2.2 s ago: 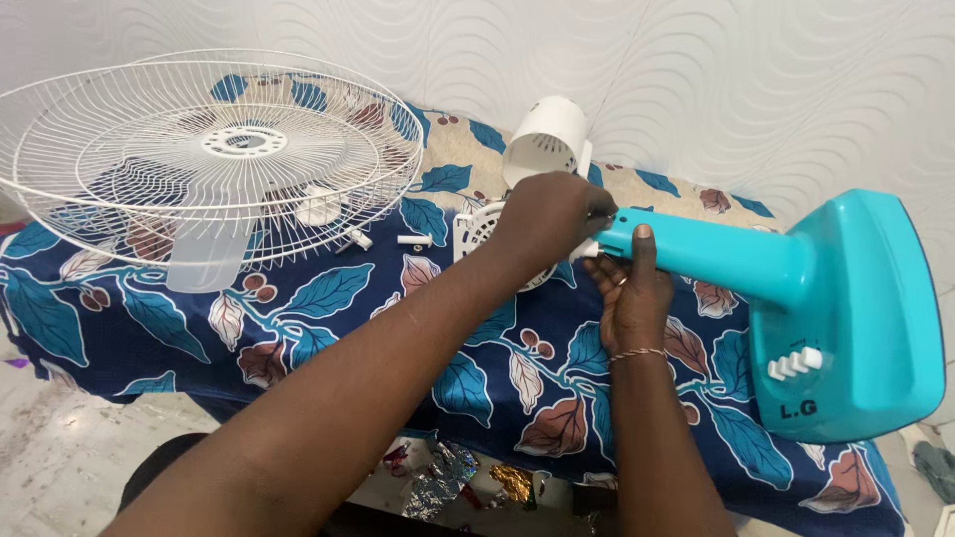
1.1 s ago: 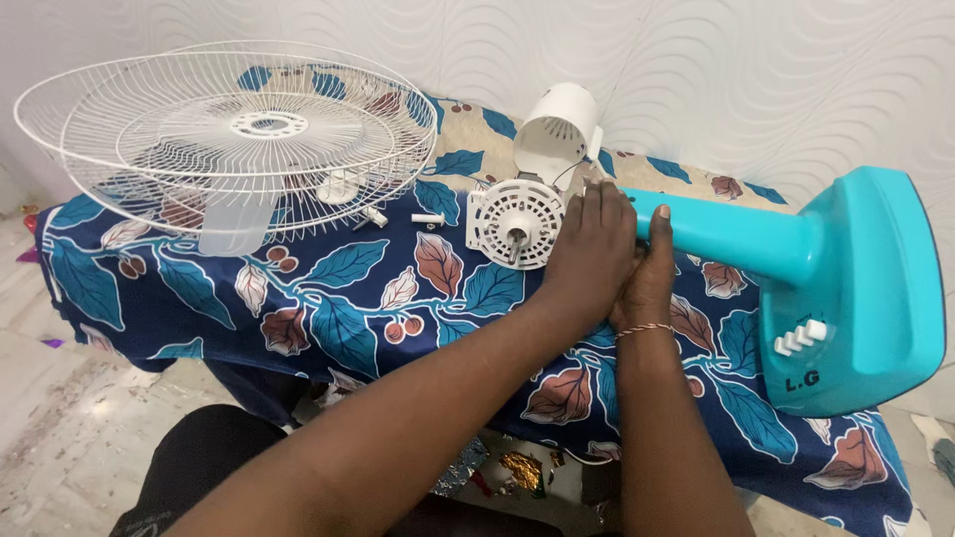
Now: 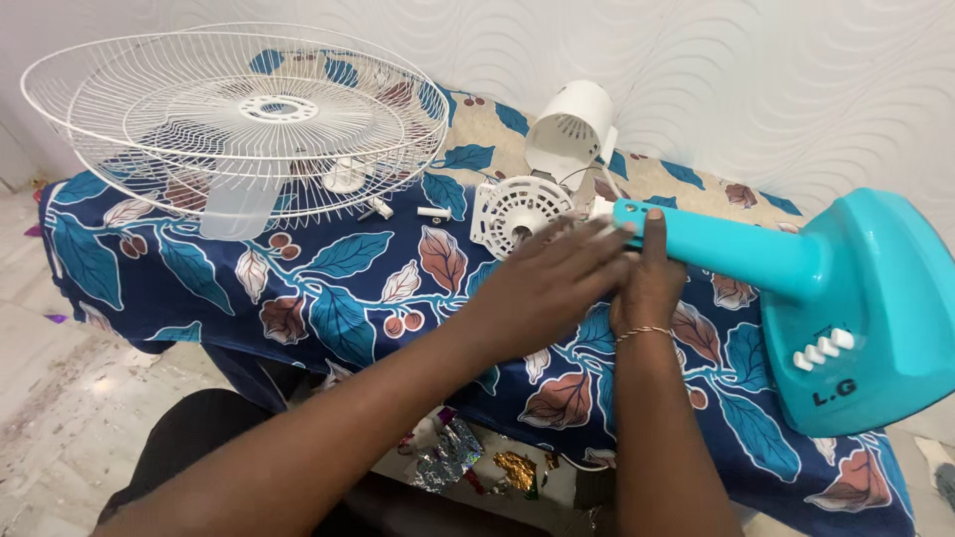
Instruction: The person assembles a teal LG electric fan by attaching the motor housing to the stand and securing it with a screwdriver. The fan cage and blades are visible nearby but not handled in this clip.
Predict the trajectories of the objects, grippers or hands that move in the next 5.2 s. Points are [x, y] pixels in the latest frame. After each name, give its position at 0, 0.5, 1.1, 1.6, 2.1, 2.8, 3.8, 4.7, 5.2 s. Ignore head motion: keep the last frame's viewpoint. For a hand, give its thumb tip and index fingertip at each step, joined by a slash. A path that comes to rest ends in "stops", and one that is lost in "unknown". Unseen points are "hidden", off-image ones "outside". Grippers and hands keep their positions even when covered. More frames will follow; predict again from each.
teal fan stand with white motor: [773, 261] [766, 257] [764, 262] [763, 251] [755, 236] [751, 227] [754, 223] [748, 226] [739, 227]
left hand: [592, 284]/[630, 254] [516, 236]/[546, 193] [567, 148]/[572, 144] [578, 131]/[575, 134] [576, 135]/[569, 127] [596, 138]/[578, 115] [604, 113]/[580, 121] [596, 124]/[583, 123] [599, 121]/[583, 122]
right hand: [658, 213]/[641, 218] [650, 208]/[632, 218] [664, 185]/[639, 202] [659, 197]/[656, 192] [665, 181]/[636, 203] [660, 180]/[629, 213] [669, 187]/[637, 209] [495, 216]/[495, 209] [452, 230]/[442, 220]

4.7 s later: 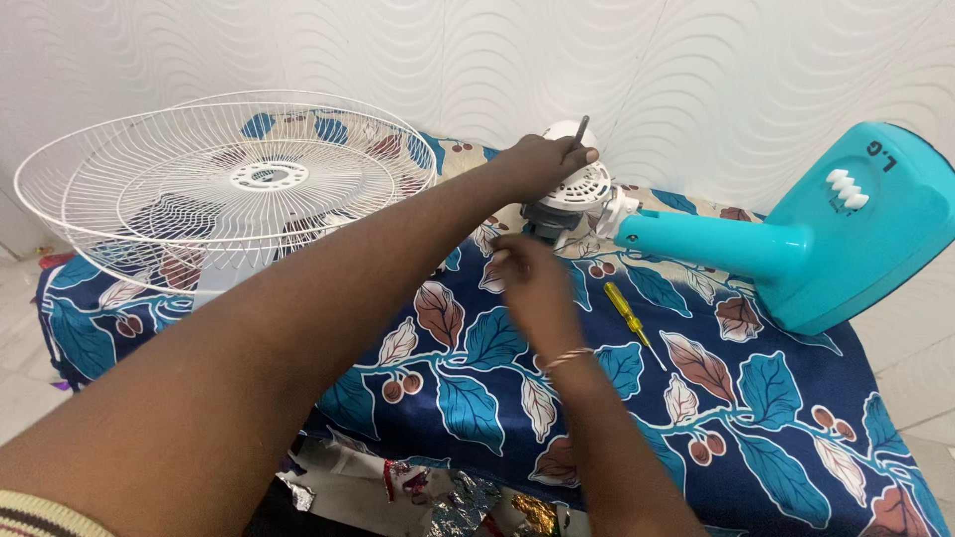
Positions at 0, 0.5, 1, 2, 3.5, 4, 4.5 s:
left hand: [593, 156]/[580, 154] [596, 153]/[580, 153] [591, 143]/[574, 150] [574, 147]/[556, 94] [601, 221]/[629, 204] stops
right hand: [498, 256]/[498, 248] [455, 271]/[445, 261] [461, 269]/[471, 260] [626, 212]/[636, 195] [625, 235]/[633, 230] [609, 260]/[608, 252] [602, 262]/[601, 252]

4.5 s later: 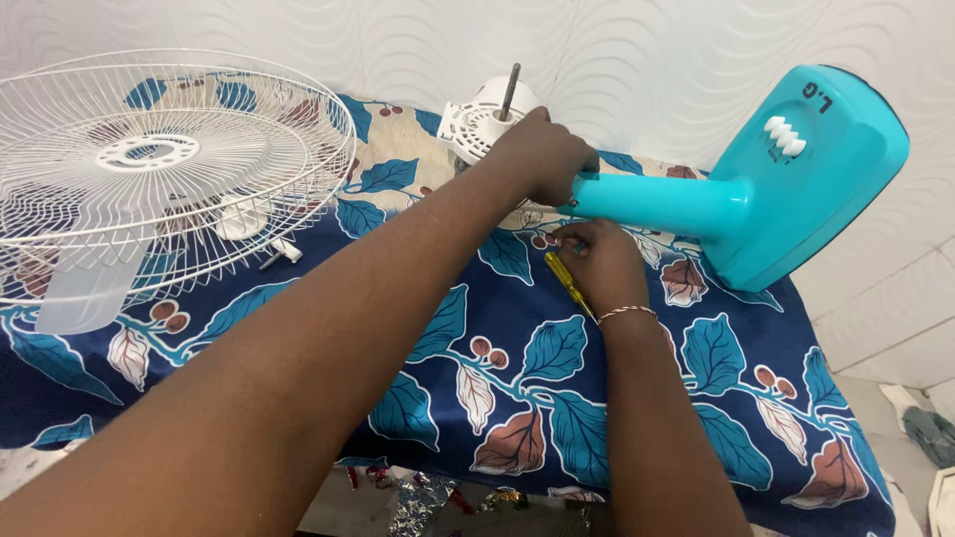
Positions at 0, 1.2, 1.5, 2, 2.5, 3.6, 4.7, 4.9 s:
left hand: [561, 201]/[584, 175] [561, 211]/[584, 181] [566, 220]/[584, 177] [560, 211]/[575, 185] [556, 222]/[580, 183] [563, 213]/[582, 180] stops
right hand: [558, 246]/[556, 234] [573, 219]/[589, 217] [578, 214]/[586, 217] [577, 219]/[581, 205] [565, 230]/[579, 218] [571, 224]/[584, 213] [579, 222]/[596, 204] [580, 220]/[595, 203]

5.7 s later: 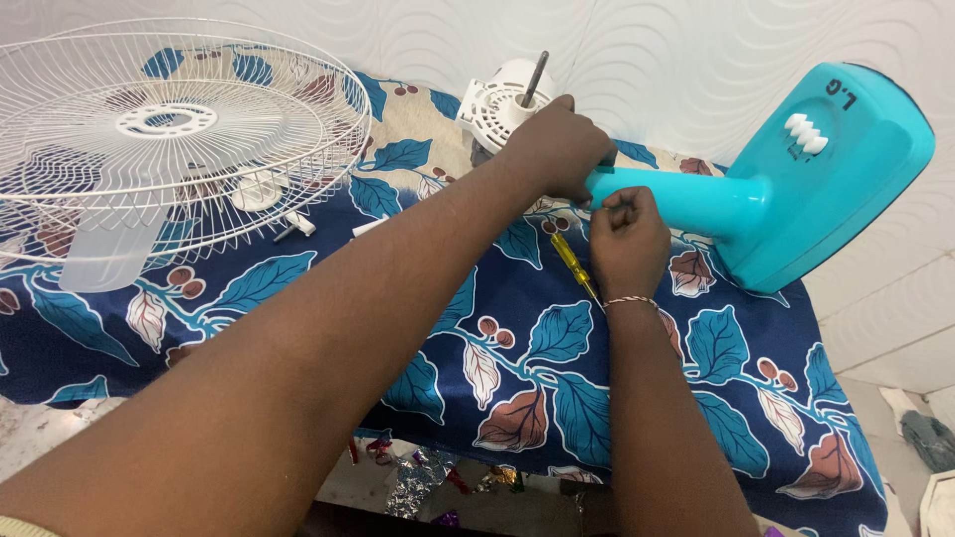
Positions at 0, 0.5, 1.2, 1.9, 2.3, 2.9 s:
teal fan stand with white motor: [728, 207] [736, 221] [752, 239] [760, 269] stops
left hand: [581, 205]/[597, 171] [580, 200]/[597, 189] [587, 225]/[607, 198] [587, 257]/[608, 211] [576, 320]/[596, 285] [564, 298]/[566, 278]
right hand: [600, 208]/[613, 205] [643, 182]/[601, 224] [635, 210]/[612, 210] [636, 231]/[624, 220] [636, 233]/[625, 218] [641, 236]/[630, 211]

